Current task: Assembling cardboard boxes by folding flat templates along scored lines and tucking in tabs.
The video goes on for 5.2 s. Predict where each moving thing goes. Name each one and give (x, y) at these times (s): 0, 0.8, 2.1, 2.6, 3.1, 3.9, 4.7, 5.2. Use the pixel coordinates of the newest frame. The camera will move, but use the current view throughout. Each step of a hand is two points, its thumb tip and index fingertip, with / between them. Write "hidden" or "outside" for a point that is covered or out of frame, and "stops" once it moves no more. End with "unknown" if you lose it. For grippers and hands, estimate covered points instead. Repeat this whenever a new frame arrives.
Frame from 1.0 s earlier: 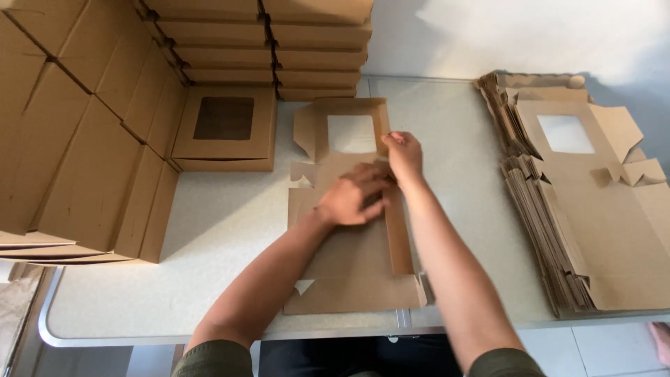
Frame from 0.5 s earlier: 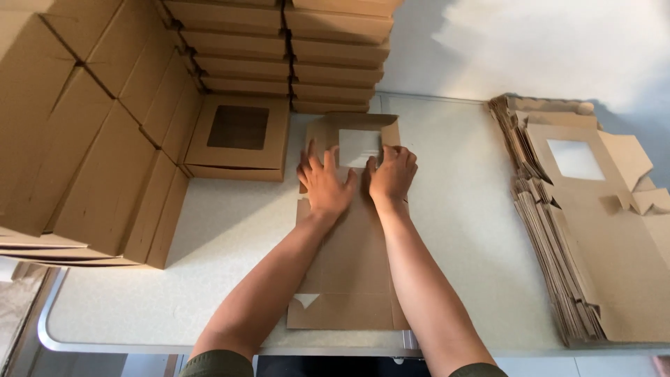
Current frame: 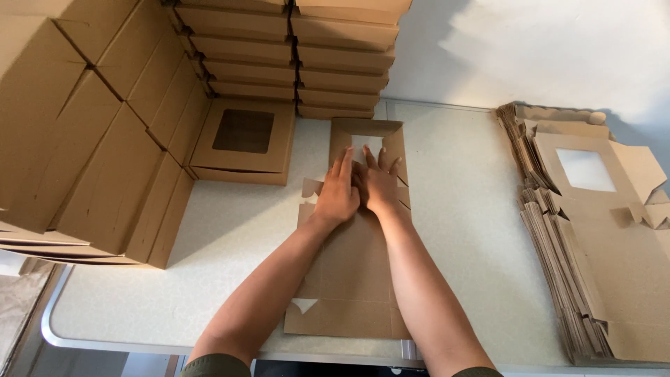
left hand: (350, 192)/(352, 147) (322, 169)/(314, 165) (331, 125)/(332, 129) (338, 187)/(331, 158) (319, 183)/(326, 167) (325, 188)/(326, 190) (326, 193)/(327, 199) (318, 187)/(321, 188)
right hand: (353, 177)/(352, 164) (352, 174)/(345, 161) (353, 176)/(346, 162) (351, 176)/(346, 161) (346, 168)/(347, 159) (337, 185)/(346, 158) stops

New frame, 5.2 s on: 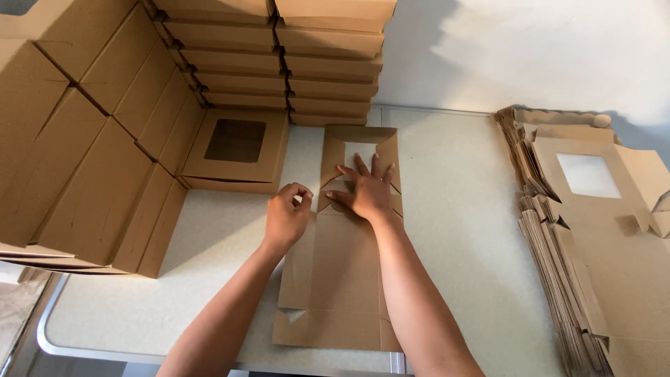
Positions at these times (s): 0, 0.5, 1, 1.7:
left hand: (309, 197)/(312, 198) (325, 220)/(335, 215) (326, 224)/(324, 215) (320, 227)/(320, 238)
right hand: (327, 195)/(338, 167) (335, 192)/(334, 170) (339, 202)/(336, 181) (331, 217)/(331, 178)

